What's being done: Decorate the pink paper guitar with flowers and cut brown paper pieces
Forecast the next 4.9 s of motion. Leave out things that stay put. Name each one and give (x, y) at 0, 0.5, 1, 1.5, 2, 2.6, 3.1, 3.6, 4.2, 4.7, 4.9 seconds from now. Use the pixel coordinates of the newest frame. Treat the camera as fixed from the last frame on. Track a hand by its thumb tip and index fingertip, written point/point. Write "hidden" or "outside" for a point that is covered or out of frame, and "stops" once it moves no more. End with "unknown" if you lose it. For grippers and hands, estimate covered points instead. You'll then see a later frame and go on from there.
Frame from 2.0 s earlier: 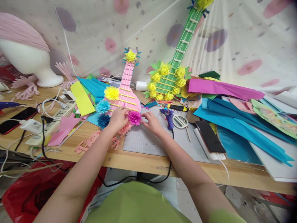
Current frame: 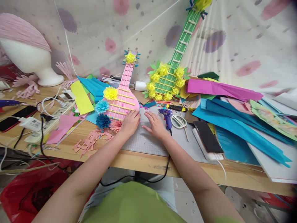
left hand: (138, 119)/(142, 116) (145, 118)/(147, 110) (157, 115)/(158, 116) (135, 108)/(138, 108) (155, 124)/(155, 122) (154, 122)/(154, 124) (154, 124)/(154, 125) (145, 118)/(144, 122) (139, 108)/(140, 109) (82, 87)/(85, 98) (77, 91)/(83, 100)
right hand: (141, 127)/(143, 113) (147, 126)/(148, 115) (156, 121)/(152, 120) (154, 123)/(151, 125) (157, 122)/(155, 119) (155, 123)/(156, 121) (155, 123)/(156, 120) (163, 117)/(161, 117) (152, 108)/(154, 109) (134, 101)/(133, 104) (135, 102)/(134, 103)

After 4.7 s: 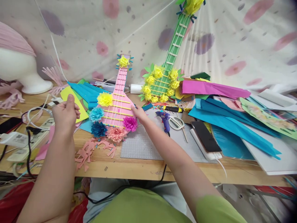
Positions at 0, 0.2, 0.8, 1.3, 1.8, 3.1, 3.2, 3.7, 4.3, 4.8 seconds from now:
pink paper guitar with flowers: (118, 103) (118, 103) (123, 104) (115, 104) (112, 108) (111, 111) stops
long folded brown paper: hidden hidden hidden hidden hidden (195, 77) (195, 77) (195, 77) (194, 78) (203, 69)
long folded magenta paper: (213, 89) (213, 89) (213, 89) (213, 89) (213, 89) (213, 90) (213, 90) (214, 90) (215, 96) (215, 96)
left hand: (73, 95)/(78, 106) (69, 99)/(76, 109) (107, 107)/(105, 99) (121, 114)/(118, 109) (127, 117)/(130, 113) (143, 118)/(144, 116) (143, 118)/(144, 116) (140, 116)/(141, 114) stops
right hand: (130, 106)/(130, 108) (131, 107)/(130, 107) (132, 115)/(133, 115) (125, 115)/(126, 115) (123, 120)/(122, 118) (184, 97)/(183, 97) (185, 101)/(185, 102) (184, 90)/(184, 85) (187, 95)/(187, 89) (211, 78)/(208, 78)

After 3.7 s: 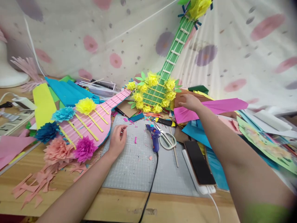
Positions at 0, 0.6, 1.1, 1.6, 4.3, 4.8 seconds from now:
long folded brown paper: (200, 98) (192, 98) (203, 88) hidden (50, 110) (24, 122)
long folded magenta paper: (212, 108) (212, 115) stops
left hand: (125, 130)/(127, 128) (126, 131)/(129, 128) (125, 132)/(128, 128) (125, 133)/(127, 129) outside unknown
right hand: (180, 103)/(180, 97) (182, 109)/(183, 101) (210, 95)/(207, 93) unknown

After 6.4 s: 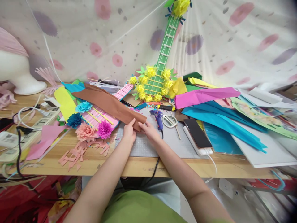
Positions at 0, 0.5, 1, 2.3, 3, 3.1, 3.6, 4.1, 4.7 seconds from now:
long folded brown paper: (110, 104) (110, 104) (123, 96) (119, 105) (120, 107) (120, 107) (120, 107) (121, 109) (124, 108)
white-handled scissors: (168, 120) (168, 120) (168, 120) (172, 118) (167, 103) (150, 112) (143, 108) (143, 108) (137, 102)
left hand: (135, 119)/(133, 117) (134, 118)/(132, 117) (136, 109)/(134, 104) (128, 123)/(131, 118) (131, 122)/(134, 119) (130, 122)/(133, 119) (129, 123)/(131, 119) (131, 123)/(134, 120) (139, 121)/(142, 118)
right hand: (137, 123)/(138, 120) (156, 120)/(162, 116) (159, 116)/(161, 112) (176, 121)/(176, 118) (158, 107)/(160, 107) (144, 115)/(148, 113) (140, 114)/(144, 111) (141, 118)/(145, 112) (135, 111)/(141, 106)

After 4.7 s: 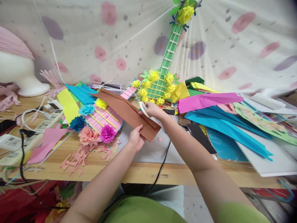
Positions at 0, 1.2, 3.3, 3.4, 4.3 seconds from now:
long folded brown paper: (128, 112) (128, 119) (153, 112) (153, 112) (155, 117)
blue-purple hot glue gun: (165, 122) (165, 122) (165, 122) (165, 122) (175, 121)
white-handled scissors: (142, 107) (144, 119) (150, 124) (150, 122) (183, 123)
left hand: (143, 125)/(145, 122) (139, 130)/(137, 128) (132, 122)/(131, 118) (131, 121)/(130, 116) (134, 124)/(129, 119)
right hand: (139, 115)/(144, 110) (139, 125)/(147, 122) (143, 127)/(149, 129) (142, 125)/(147, 125) (174, 127)/(183, 124)

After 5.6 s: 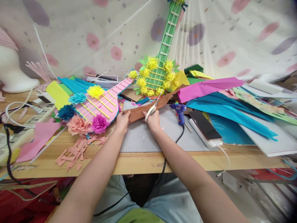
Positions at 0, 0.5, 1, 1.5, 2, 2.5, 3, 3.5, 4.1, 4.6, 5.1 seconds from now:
white-handled scissors: (152, 109) (155, 109) (154, 123) (145, 129) (144, 128) (144, 129) (142, 125) (142, 126) (145, 124) (142, 121) (141, 122)
left hand: (130, 111)/(129, 111) (133, 115)/(132, 115) (132, 115)/(130, 115) (131, 115)/(131, 114) (131, 114)/(132, 115) (132, 118)/(130, 116) stops
right hand: (143, 112)/(150, 111) (146, 112)/(152, 111) (151, 118)/(152, 132) (140, 122)/(145, 138) (138, 123)/(145, 136) (137, 128)/(146, 137) (136, 121)/(143, 133) (135, 123)/(143, 133) (139, 119)/(147, 134) (135, 116)/(143, 130) (135, 119)/(143, 128)

